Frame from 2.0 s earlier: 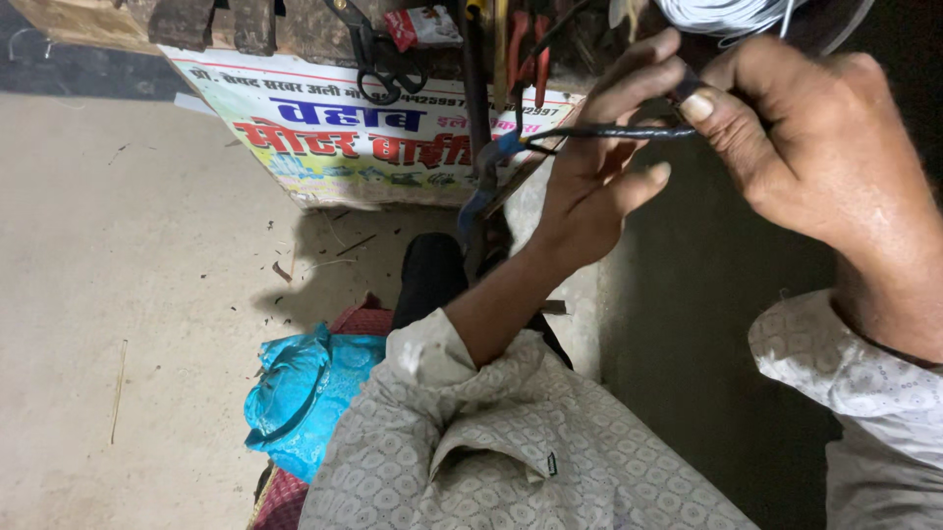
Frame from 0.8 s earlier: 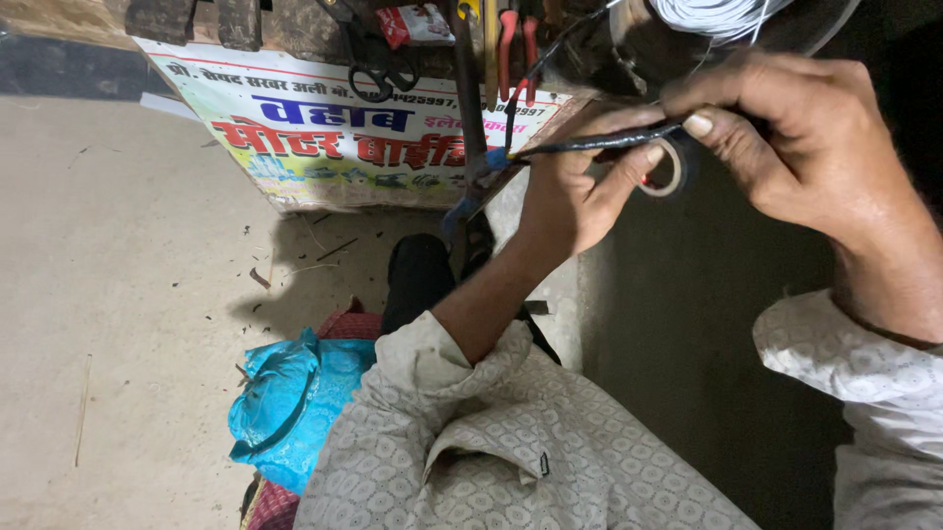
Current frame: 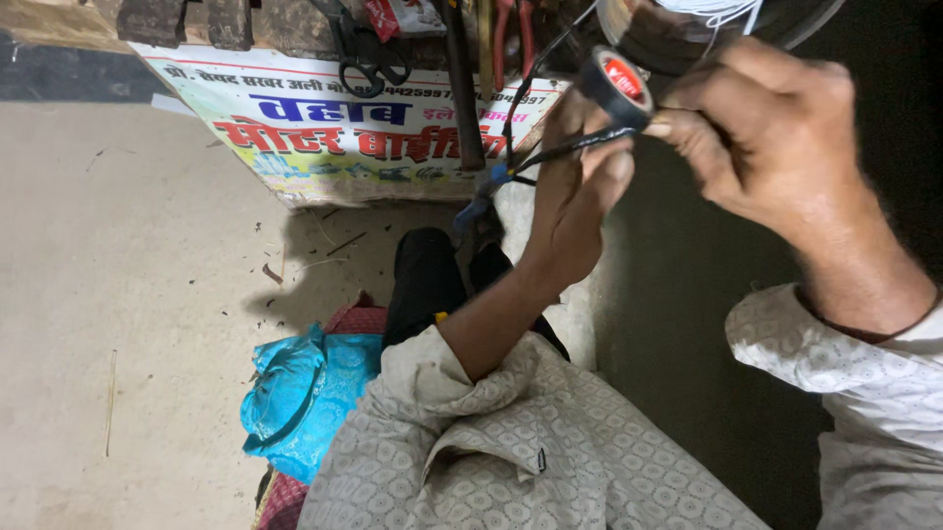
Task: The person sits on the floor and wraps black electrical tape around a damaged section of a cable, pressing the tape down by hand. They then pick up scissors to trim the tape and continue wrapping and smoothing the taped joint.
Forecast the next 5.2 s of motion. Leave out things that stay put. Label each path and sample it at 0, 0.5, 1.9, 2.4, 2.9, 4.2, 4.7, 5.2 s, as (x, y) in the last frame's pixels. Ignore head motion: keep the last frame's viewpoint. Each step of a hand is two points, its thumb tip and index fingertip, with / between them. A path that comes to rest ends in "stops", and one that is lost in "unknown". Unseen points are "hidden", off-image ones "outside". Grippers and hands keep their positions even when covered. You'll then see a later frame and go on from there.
black electrical tape roll: (616, 87) (630, 164) (620, 118) (587, 118) (616, 184) (598, 166) (598, 120) (613, 220)
blue cable with black taped wires: (519, 168) (515, 148) (510, 148) (509, 143) (505, 147) (533, 164) (543, 174) (533, 170)
left hand: (625, 148)/(604, 120) (607, 155)/(633, 168) (608, 157)/(612, 81) (578, 139)/(590, 74) (601, 167)/(606, 159) (587, 162)/(622, 209) (624, 210)/(569, 97) (599, 201)/(611, 204)
right hand: (649, 120)/(674, 102) (661, 136)/(662, 112) (635, 122)/(661, 124) (616, 130)/(626, 113) (630, 143)/(628, 132) (637, 160)/(634, 139) (619, 128)/(654, 144) (637, 175)/(626, 153)

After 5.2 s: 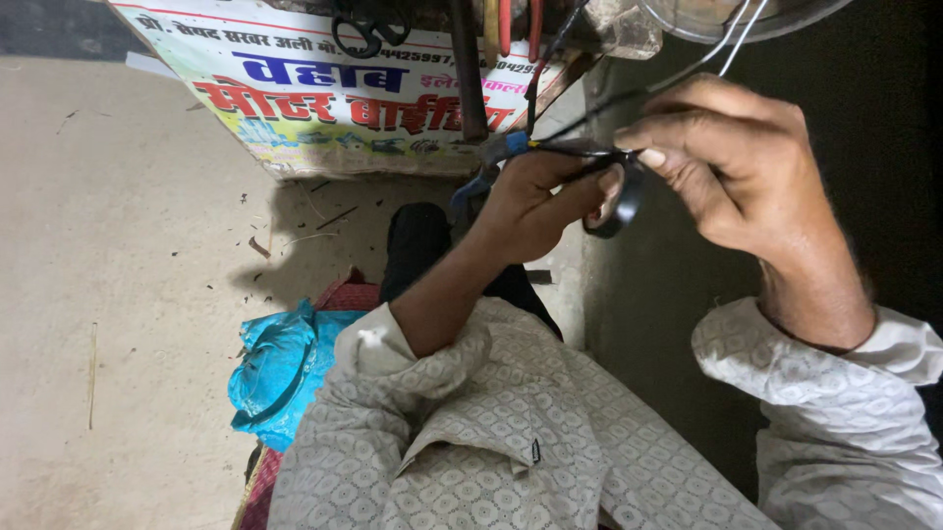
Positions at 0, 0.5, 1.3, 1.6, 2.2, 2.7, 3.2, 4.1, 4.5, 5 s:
black electrical tape roll: (614, 200) (615, 139) (624, 160) (620, 193) (601, 108) (604, 208) (585, 127) (597, 154) (596, 199) (614, 206)
blue cable with black taped wires: (536, 144) (540, 145) (565, 164) (542, 154) (549, 157) (544, 158) (561, 166) (583, 175) (577, 181) (575, 170)
left hand: (601, 179)/(613, 183) (588, 149)/(608, 121) (624, 193)/(626, 91) (603, 181)/(622, 143) (600, 207)/(591, 101) (590, 195)/(595, 186) (572, 178)/(596, 165) (661, 268)/(619, 190) (628, 268)/(611, 185) (592, 206)/(612, 185)
right hand: (643, 153)/(634, 129) (634, 117)/(655, 131) (643, 118)/(675, 143) (643, 157)/(631, 137) (608, 151)/(646, 150) (621, 168)/(619, 153) (608, 155)/(634, 159) (626, 154)/(666, 174) (606, 171)/(650, 164) (629, 174)/(628, 160)

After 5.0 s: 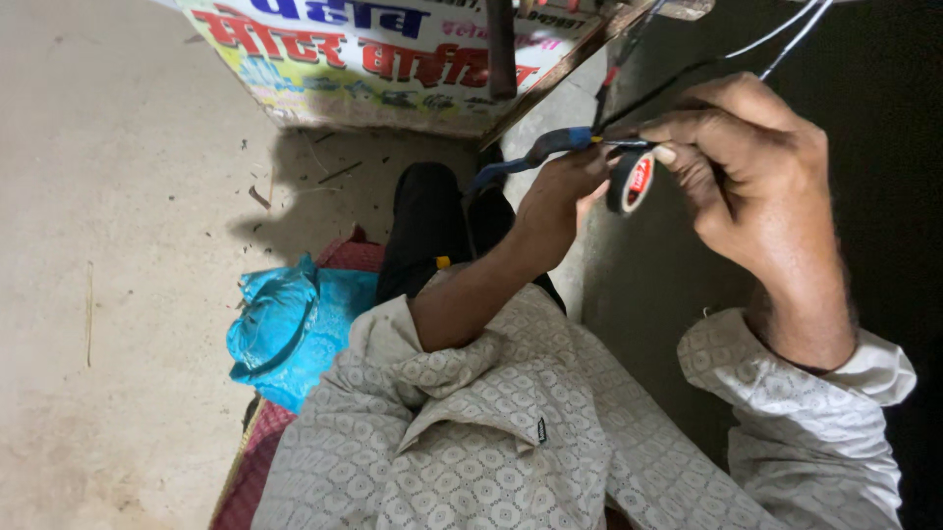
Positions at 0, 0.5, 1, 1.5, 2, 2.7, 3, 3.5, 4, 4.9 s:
black electrical tape roll: (632, 181) (651, 169) (653, 116) (647, 180) (631, 172) (624, 158) (596, 183) (613, 159) (605, 126) (622, 154)
blue cable with black taped wires: (600, 140) (622, 144) (639, 155) (627, 146) (610, 141) (605, 145) (597, 137) (645, 146) (624, 153) (618, 178)
left hand: (609, 179)/(632, 159) (638, 170)/(663, 204) (689, 243)/(646, 140) (628, 174)/(661, 159) (631, 183)/(642, 171) (628, 198)/(641, 172) (611, 212)/(602, 191) (584, 198)/(597, 143) (592, 167)/(586, 74) (588, 183)/(616, 86)
right hand: (656, 149)/(658, 133) (683, 176)/(698, 154) (658, 151)/(714, 163) (661, 163)/(686, 142) (661, 188)/(681, 152) (639, 138)/(672, 150) (640, 158)/(644, 136) (630, 170)/(645, 156) (666, 152)/(691, 158) (602, 191)/(619, 176)

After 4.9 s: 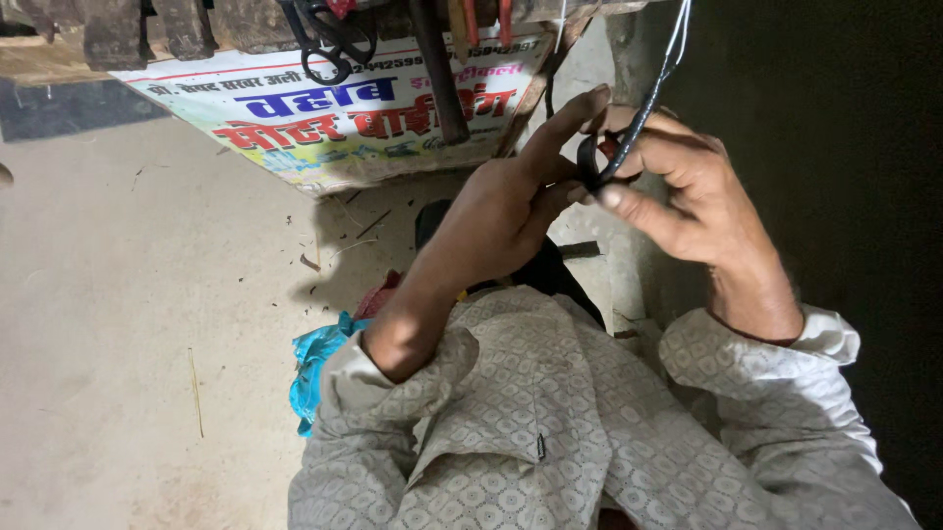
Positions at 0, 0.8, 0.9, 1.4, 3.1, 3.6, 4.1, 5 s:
black electrical tape roll: (597, 159) (610, 210) (616, 169) (629, 68) outside stops
blue cable with black taped wires: (597, 184) (587, 165) (581, 120) (581, 137) (544, 153) (532, 121) stops
yellow-backed rubber tape strip: hidden hidden hidden hidden outside outside outside (405, 104)
left hand: (580, 190)/(581, 91) (555, 169)/(567, 124) (551, 140)/(565, 114) (573, 138)/(583, 117) unknown
right hand: (601, 192)/(615, 173) (560, 235)/(561, 228) (553, 353)/(540, 345) (644, 47)/(643, 32) (565, 197)/(569, 192) (516, 262)/(513, 246) (489, 231)/(477, 210) (414, 115)/(424, 109)

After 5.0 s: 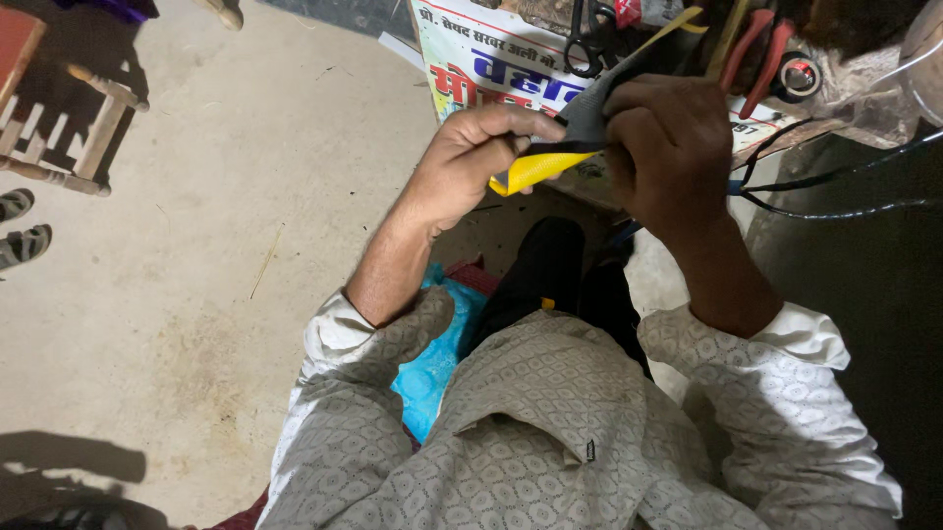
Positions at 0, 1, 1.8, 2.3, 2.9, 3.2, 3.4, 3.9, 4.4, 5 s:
yellow-backed rubber tape strip: (589, 125) (511, 127) (450, 121) outside outside (546, 4) (544, 8) (547, 10) (551, 10) (555, 11)
black-handled scissors: (586, 32) (586, 32) (555, 7) (532, 94) (535, 134) (537, 115) (541, 91) (543, 88) (542, 91) (546, 83)
left hand: (511, 152)/(556, 130) (507, 152)/(503, 127) (457, 138)/(457, 97) outside outside outside outside (540, 2)/outside (538, 5)/outside (542, 10)/outside
right hand: (607, 137)/(624, 136) (527, 169)/(534, 144) (553, 81)/(556, 61) (521, 134)/(512, 146) (535, 198)/(506, 197) (533, 162)/(510, 177) (534, 144)/(514, 161) (534, 144)/(516, 159) (522, 147)/(517, 162) (522, 136)/(522, 151)

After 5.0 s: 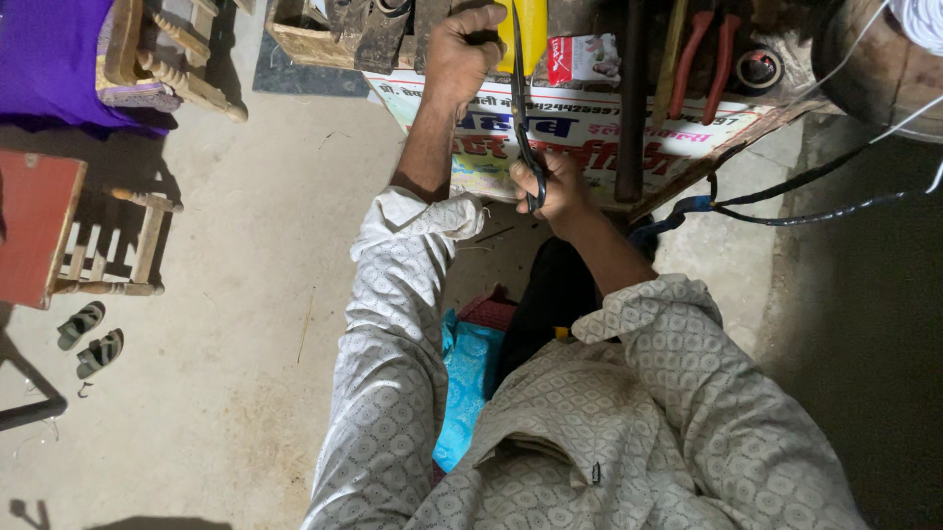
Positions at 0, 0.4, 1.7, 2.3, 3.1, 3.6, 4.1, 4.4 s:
yellow-backed rubber tape strip: (522, 34) (522, 28) (497, 42) (504, 45) (556, 6) outside outside outside
black-handled scissors: (520, 112) (528, 103) (503, 101) (517, 106) (573, 86) (559, 90) (542, 89) (536, 55)
left hand: (505, 41)/(508, 2) (496, 40)/outside (481, 49)/(491, 9) (494, 51)/(510, 11) (548, 25)/outside (543, 35)/outside (484, 16)/outside outside
right hand: (512, 162)/(517, 176) (530, 150)/(526, 167) (504, 148)/(499, 165) (513, 146)/(508, 161) (599, 110)/(567, 141) (578, 127)/(557, 148) (566, 128)/(555, 154) (550, 121)/(542, 135)

